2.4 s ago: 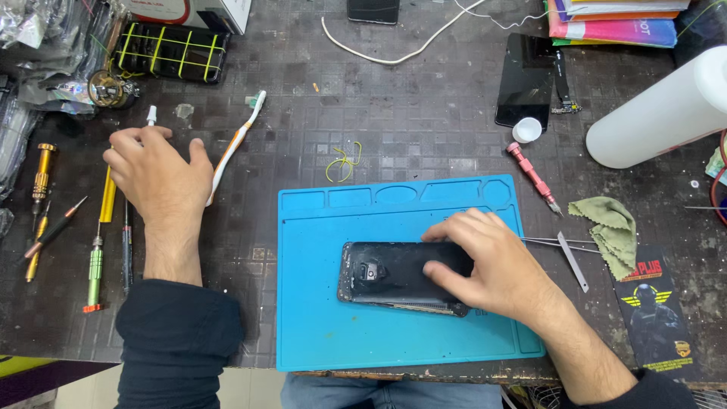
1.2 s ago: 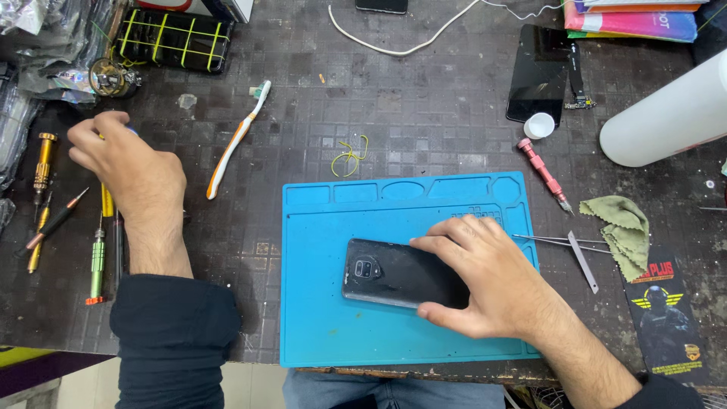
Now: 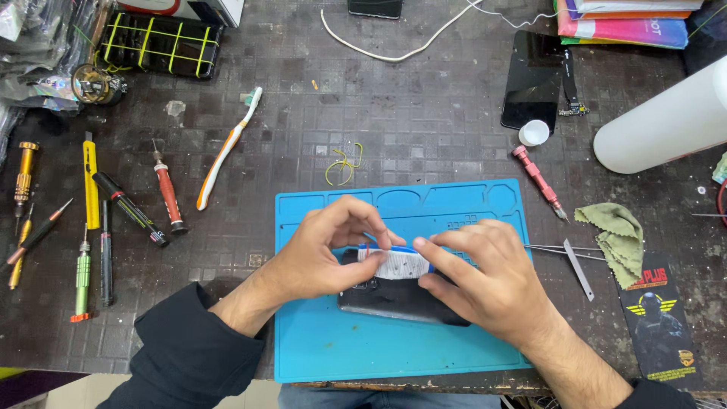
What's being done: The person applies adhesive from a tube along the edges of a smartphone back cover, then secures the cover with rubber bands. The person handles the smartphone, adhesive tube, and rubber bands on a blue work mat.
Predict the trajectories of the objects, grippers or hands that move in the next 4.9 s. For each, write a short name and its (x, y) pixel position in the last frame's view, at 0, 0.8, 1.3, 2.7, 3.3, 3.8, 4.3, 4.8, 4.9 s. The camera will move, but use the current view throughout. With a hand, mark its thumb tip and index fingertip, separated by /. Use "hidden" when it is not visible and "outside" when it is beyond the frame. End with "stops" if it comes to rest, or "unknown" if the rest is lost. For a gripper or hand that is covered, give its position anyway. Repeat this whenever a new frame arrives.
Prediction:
blue and white adhesive tube: (393, 264) (391, 253) (386, 240) (431, 292) (427, 323) (481, 220) (500, 203) (500, 203) (493, 207)
small white tube cap: hidden (454, 263) hidden (438, 197) stops
left hand: (381, 260)/(380, 228) (371, 236)/(358, 225) (360, 216)/(340, 216) (403, 289)/(405, 274) (403, 300)/(403, 291) (385, 300)/(390, 239) (370, 326)/(396, 247) (381, 319)/(396, 248) (375, 323)/(395, 250)
right hand: (424, 281)/(420, 245) (446, 269)/(449, 256) (464, 254)/(464, 249) (417, 308)/(430, 268) (418, 328)/(437, 305) (494, 224)/(533, 229) (519, 197)/(510, 192) (512, 202)/(477, 194) (501, 204)/(477, 185)

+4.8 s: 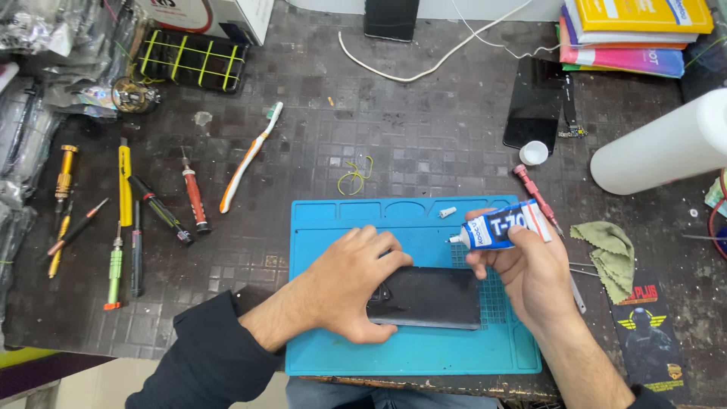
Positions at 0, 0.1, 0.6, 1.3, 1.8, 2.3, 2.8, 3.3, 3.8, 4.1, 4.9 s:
blue and white adhesive tube: (503, 227) (497, 231) (464, 272) (382, 312) (377, 316) (397, 319) (433, 324) (473, 331) (501, 335) (504, 333) (500, 304)
left hand: (389, 330)/(406, 265) (383, 334)/(405, 267) (351, 281)/(378, 261) (364, 281)/(375, 259) (364, 288)/(375, 260) (366, 288)/(377, 261) stops
right hand: (514, 227)/(482, 218) (504, 229)/(483, 209) (461, 265)/(443, 258) (396, 315)/(368, 290) (390, 319)/(365, 293) (408, 323)/(385, 296) (446, 330)/(423, 299) (486, 337)/(466, 304) (513, 344)/(495, 309) (516, 341)/(501, 306) (510, 308)/(495, 277)

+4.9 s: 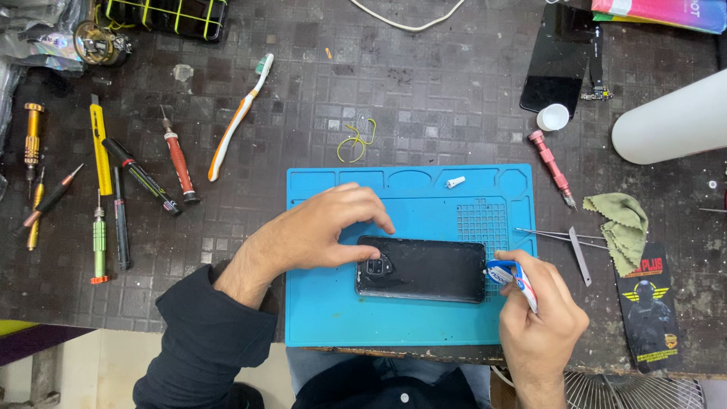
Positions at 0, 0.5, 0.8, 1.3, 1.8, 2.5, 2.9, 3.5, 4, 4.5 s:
blue and white adhesive tube: (512, 277) (510, 260) (507, 251) (483, 249) (445, 246) (398, 242) (391, 240) (376, 237) (371, 246) (366, 261)
left hand: (377, 260)/(387, 233) (376, 260)/(386, 232) (374, 261)/(383, 242) (372, 260)/(380, 244) (368, 260)/(376, 244) (351, 254)/(369, 234) (329, 246)/(360, 222) (323, 214)/(362, 180) stops
right hand: (521, 281)/(509, 250) (520, 265)/(507, 234) (519, 260)/(504, 226) (495, 258)/(478, 224) (457, 253)/(437, 221) (411, 248)/(391, 217) (400, 245)/(383, 216) (383, 242)/(368, 215) (383, 248)/(364, 221) (377, 265)/(357, 238)

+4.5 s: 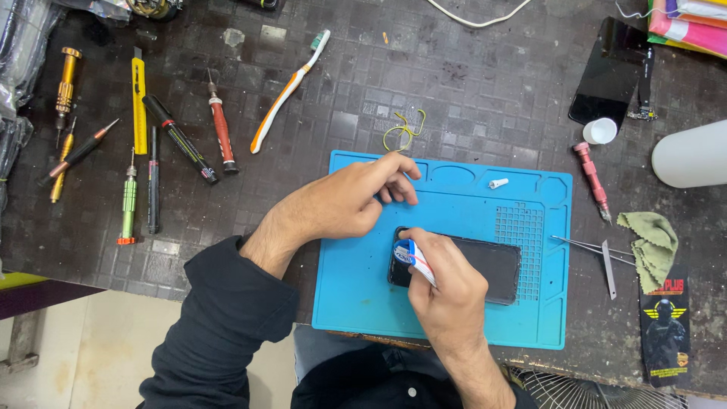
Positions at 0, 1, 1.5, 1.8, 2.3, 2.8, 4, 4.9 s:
blue and white adhesive tube: (413, 256) (428, 285) (459, 292) (472, 296) (475, 296) (475, 300) (536, 316) (552, 305)
left hand: (368, 202)/(415, 174) (369, 203)/(416, 177) (382, 212)/(419, 184) (395, 307)/(437, 228) (402, 295)/(435, 231) (401, 298)/(440, 236) (403, 290)/(438, 233) (401, 290)/(436, 235)
right hand: (422, 261)/(409, 231) (437, 288)/(426, 259) (468, 294)/(458, 267) (481, 298)/(472, 270) (482, 298)/(475, 270) (482, 300)/(475, 273) (542, 321)/(540, 291) (560, 311)/(560, 280)

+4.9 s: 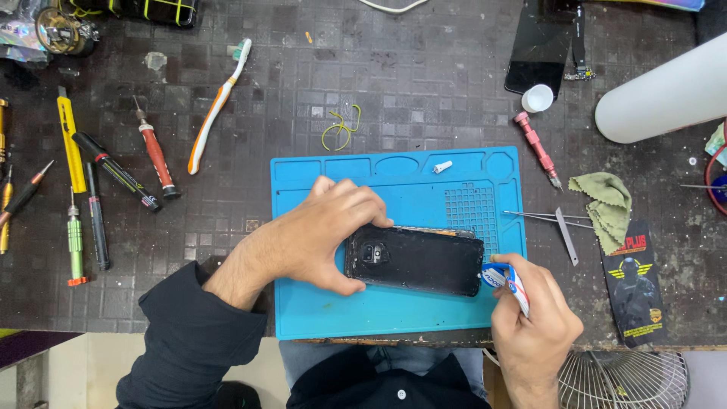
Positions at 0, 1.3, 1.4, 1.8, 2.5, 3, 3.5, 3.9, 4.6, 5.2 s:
blue and white adhesive tube: (505, 281) (490, 244) (491, 245) (507, 258) (507, 249) (470, 243) (413, 239) (387, 238) stops
right hand: (514, 286)/(508, 254) (499, 249)/(488, 228) (497, 247)/(488, 227) (515, 257)/(508, 237) (516, 254)/(509, 221) (480, 248)/(471, 217) (424, 243)/(408, 213) (399, 245)/(378, 212) stops

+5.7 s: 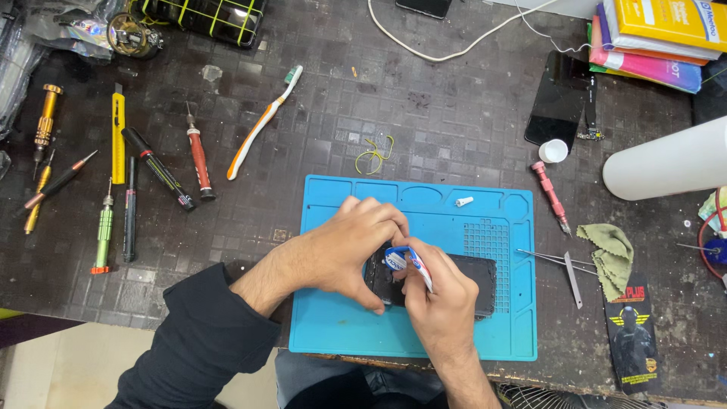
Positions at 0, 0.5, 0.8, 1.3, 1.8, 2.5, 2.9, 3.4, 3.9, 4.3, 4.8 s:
blue and white adhesive tube: (408, 262) (401, 283) (403, 294) (521, 273) (553, 263) (568, 279) stops
smartphone back cover: (432, 282) (429, 280) (429, 278) (431, 280) (451, 243) (452, 302) (450, 306) (435, 294) (427, 284) stops
left hand: (375, 314)/(395, 250) (374, 311)/(400, 247) (374, 310)/(398, 246) (376, 301)/(400, 240) (382, 289)/(398, 213) (380, 312)/(423, 256) (378, 315)/(435, 245) (371, 314)/(417, 233) (369, 304)/(405, 251) (376, 290)/(405, 251) (368, 305)/(404, 251)
right hand: (411, 261)/(404, 237) (407, 281)/(397, 258) (408, 298)/(398, 273) (515, 263)/(527, 252) (558, 256)/(570, 261) (547, 287)/(453, 293) (523, 333)/(452, 306) (479, 345)/(467, 268) (475, 326)/(448, 251) (473, 326)/(454, 257) (468, 326)/(474, 264)

